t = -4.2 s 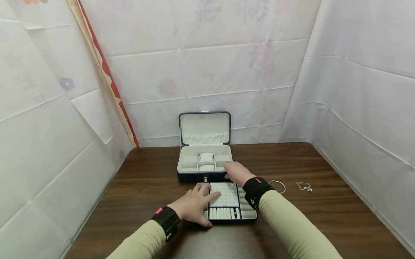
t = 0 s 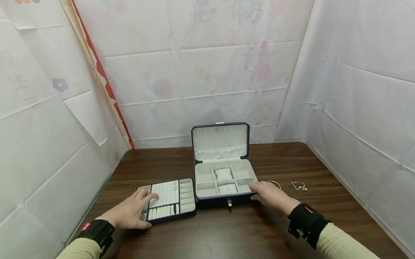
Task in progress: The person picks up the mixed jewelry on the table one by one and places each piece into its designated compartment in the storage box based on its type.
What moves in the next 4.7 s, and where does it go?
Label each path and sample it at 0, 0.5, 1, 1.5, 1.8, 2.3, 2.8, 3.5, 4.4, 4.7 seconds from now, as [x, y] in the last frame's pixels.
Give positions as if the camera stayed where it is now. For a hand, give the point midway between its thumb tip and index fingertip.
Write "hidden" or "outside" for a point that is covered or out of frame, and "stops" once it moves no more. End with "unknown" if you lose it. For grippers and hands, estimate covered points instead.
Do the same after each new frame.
left hand: [150, 212] [150, 210] [165, 196] [187, 195] [193, 196] [193, 200] stops
right hand: [247, 197] [247, 195] [257, 180] [264, 182] [263, 185] stops

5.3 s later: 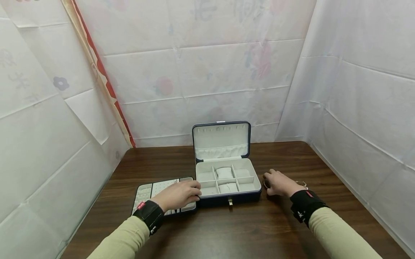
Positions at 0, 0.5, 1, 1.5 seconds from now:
silver bangle: [267, 183] [265, 175] [260, 169] hidden
right hand: [262, 186] [259, 177] [255, 172] unknown

